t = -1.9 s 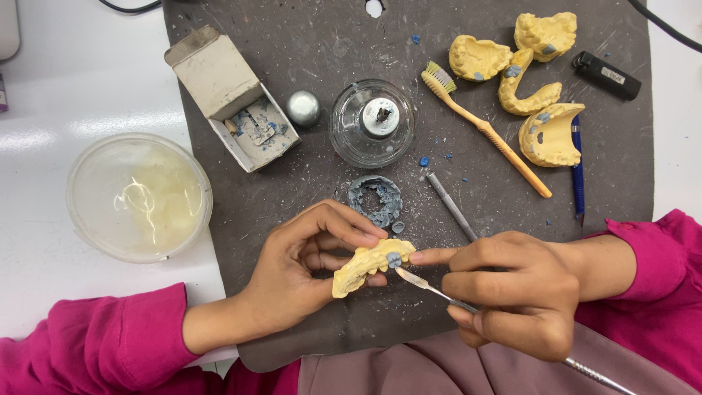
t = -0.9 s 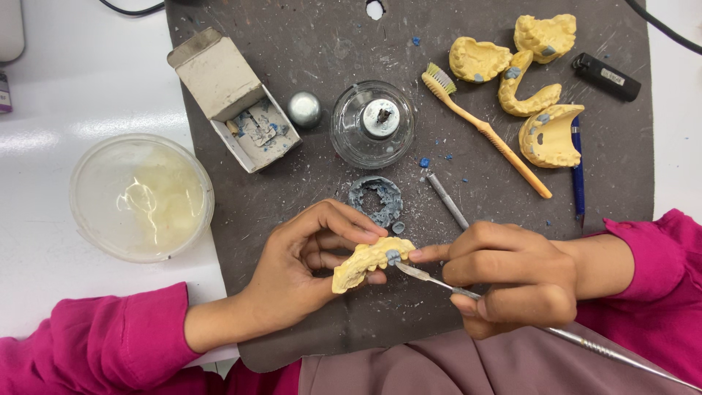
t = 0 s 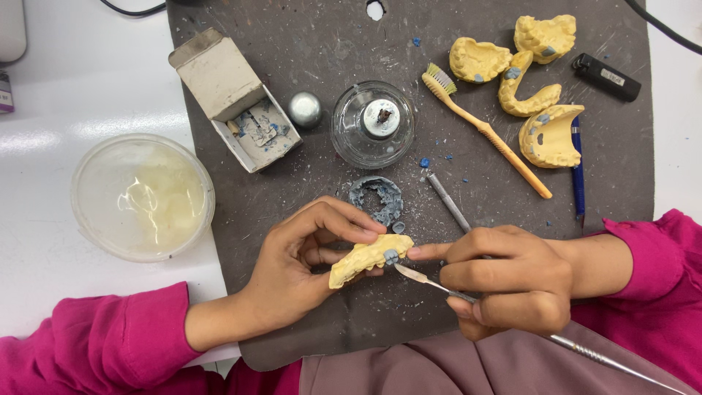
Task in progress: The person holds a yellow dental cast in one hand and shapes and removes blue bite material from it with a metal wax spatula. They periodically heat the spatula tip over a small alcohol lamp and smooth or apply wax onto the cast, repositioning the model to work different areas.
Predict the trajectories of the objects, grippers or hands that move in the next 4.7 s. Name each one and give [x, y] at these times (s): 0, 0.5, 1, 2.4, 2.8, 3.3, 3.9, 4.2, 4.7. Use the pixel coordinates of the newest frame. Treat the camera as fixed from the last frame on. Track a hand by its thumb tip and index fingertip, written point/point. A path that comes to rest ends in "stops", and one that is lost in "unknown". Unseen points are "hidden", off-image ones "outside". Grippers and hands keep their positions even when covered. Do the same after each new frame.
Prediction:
metal wax spatula: [529, 327] [530, 327] [535, 321] [516, 330] [506, 334] [528, 321] [519, 335] stops
left hand: [369, 264]/[369, 237] [371, 267]/[371, 239] [371, 268]/[370, 239] [368, 277]/[361, 241] [367, 275]/[360, 239] [366, 275]/[364, 238] stops
right hand: [449, 286]/[487, 288] [450, 286]/[485, 288] [456, 289]/[488, 290] [441, 292]/[480, 288] [434, 295]/[485, 292] [450, 284]/[486, 287] [437, 311]/[484, 296] stops

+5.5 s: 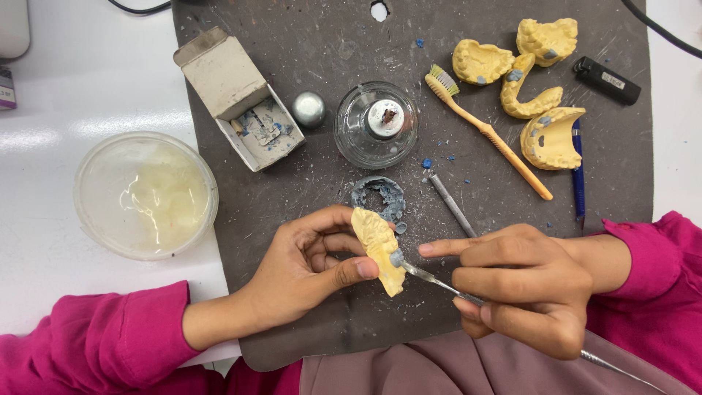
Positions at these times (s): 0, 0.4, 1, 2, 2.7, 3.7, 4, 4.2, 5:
yellow partial dental cast with blue wax: [380, 249] [380, 250] [379, 253] [379, 253] [367, 247] [364, 226] [366, 224] [371, 234] [391, 262]
metal wax spatula: [533, 328] [525, 330] [533, 331] [522, 330] [533, 223] [492, 169] [502, 202] [469, 228] [468, 230]
left hand: [372, 266]/[381, 231] [371, 267]/[380, 230] [369, 271]/[379, 233] [360, 267]/[377, 230] [363, 270]/[365, 225] [359, 248]/[353, 209] [360, 254]/[357, 208] [364, 265]/[362, 221] [374, 290]/[383, 221]
right hand: [450, 293]/[501, 289] [449, 293]/[501, 291] [449, 296]/[503, 294] [447, 298]/[507, 296] [474, 199]/[508, 196] [460, 156]/[487, 142] [457, 205]/[454, 183] [417, 248]/[443, 224] [434, 248]/[447, 235]

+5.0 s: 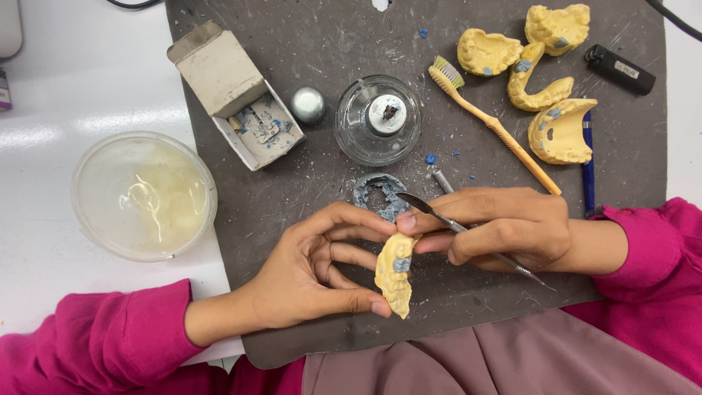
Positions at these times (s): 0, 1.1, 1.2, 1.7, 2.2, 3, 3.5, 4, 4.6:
yellow partial dental cast with blue wax: [394, 273] [385, 260] [380, 253] [365, 229] [360, 225] [343, 219] [342, 222] [353, 218] [341, 227]
metal wax spatula: [476, 240] [474, 236] [475, 233] [497, 204] [483, 177] [481, 211] [430, 230] [403, 195] [403, 195]
silver craft knife: [444, 183] [444, 183] [444, 183] [444, 183] [444, 183] [444, 183] [444, 183] [477, 195] [462, 258]
left hand: [377, 302]/[386, 228] [363, 287]/[397, 214] [353, 276]/[393, 211] [330, 239]/[382, 190] [328, 230]/[380, 187] [293, 178]/[382, 190] [296, 195]/[381, 200] [313, 187]/[388, 185] [343, 240]/[367, 211]
right hand: [439, 258]/[454, 246] [426, 252]/[451, 234] [424, 247]/[448, 229] [480, 197]/[481, 173] [460, 171]/[485, 147] [444, 195]/[463, 189] [467, 240]/[441, 207] [473, 207]/[482, 185] [427, 271]/[469, 252]

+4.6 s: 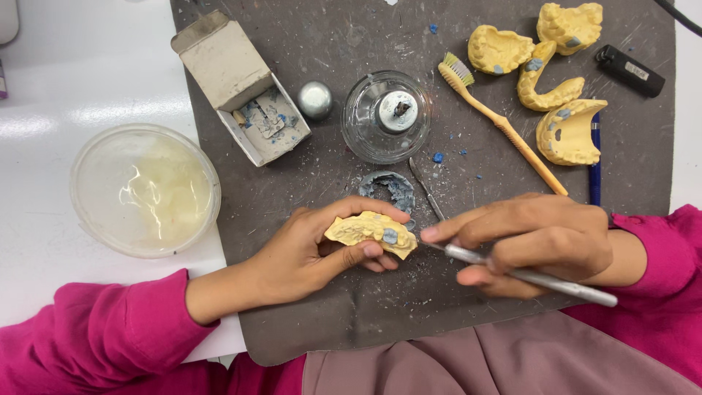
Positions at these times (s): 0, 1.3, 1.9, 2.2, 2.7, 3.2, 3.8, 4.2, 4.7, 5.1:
yellow partial dental cast with blue wax: [372, 232] [372, 229] [372, 229] [372, 229] [373, 229] [369, 233] [361, 230] [364, 227] [358, 294] [355, 342]
silver craft knife: [521, 272] [513, 259] [513, 258] [513, 258] [511, 257] [507, 203] [494, 202] [582, 289] outside [458, 393]
left hand: [375, 245]/[397, 216] [381, 243]/[396, 217] [381, 242]/[396, 216] [381, 242]/[396, 216] [382, 242]/[395, 216] [383, 255]/[394, 221] [381, 252]/[390, 226] [374, 258]/[393, 215] [350, 312]/[377, 302] [345, 353]/[371, 340]
right hand: [460, 277]/[507, 260] [439, 255]/[458, 244] [441, 255]/[458, 244] [441, 255]/[459, 244] [441, 260]/[455, 245] [482, 262]/[497, 217] [482, 226]/[503, 189] [530, 318]/[514, 257] [485, 391]/[481, 379] [415, 361]/[439, 342]

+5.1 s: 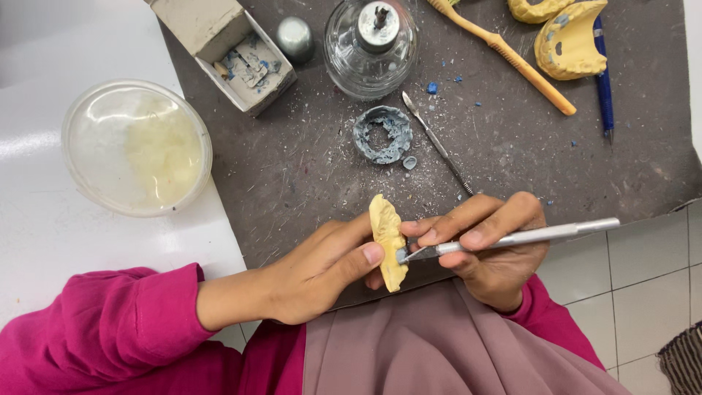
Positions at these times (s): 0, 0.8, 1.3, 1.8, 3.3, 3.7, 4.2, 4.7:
yellow partial dental cast with blue wax: [387, 241] [397, 233] [396, 235] [397, 241] [395, 255] stops
silver craft knife: [513, 239] [521, 250] [518, 249] [524, 262] [492, 295] [483, 293] [480, 289] [482, 284]
left hand: [378, 247]/[404, 242] [385, 230]/[416, 241] [386, 233]/[412, 247] [386, 241]/[408, 250] [401, 287]/[406, 224] [410, 290]/[402, 217] [411, 285]/[407, 217] [410, 279]/[407, 217]
right hand: [455, 250]/[480, 228] [459, 249]/[486, 234] [461, 254]/[488, 235] [459, 260]/[489, 241] [450, 292]/[499, 276] [445, 290]/[485, 279] [438, 282]/[477, 271] [447, 277]/[489, 267]

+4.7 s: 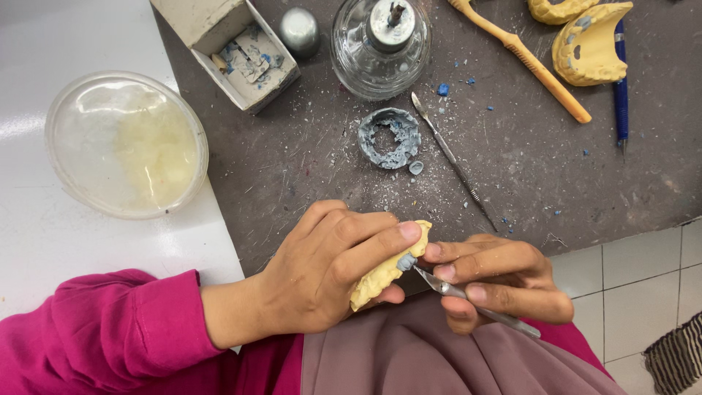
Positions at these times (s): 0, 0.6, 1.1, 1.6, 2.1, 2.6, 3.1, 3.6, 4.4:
yellow partial dental cast with blue wax: [387, 269] [388, 267] [388, 264] [387, 263] [384, 258] [383, 257] [380, 252] [379, 230] [375, 226]
silver craft knife: [479, 303] [480, 302] [480, 299] [480, 299] [480, 299] [479, 298] [478, 296] [469, 289] [460, 292]
left hand: [405, 295]/[403, 233] [405, 292]/[403, 229] [405, 293]/[401, 229] [406, 292]/[400, 228] [407, 299]/[391, 221] [406, 300]/[389, 220] [405, 305]/[390, 214] [386, 267]/[401, 201] [386, 262]/[393, 194]
right hand: [443, 293]/[488, 285] [446, 291]/[488, 281] [444, 285]/[484, 277] [446, 284]/[481, 275] [446, 283]/[480, 273] [446, 282]/[475, 272] [446, 283]/[477, 272] [428, 268]/[478, 261] [409, 260]/[446, 258]

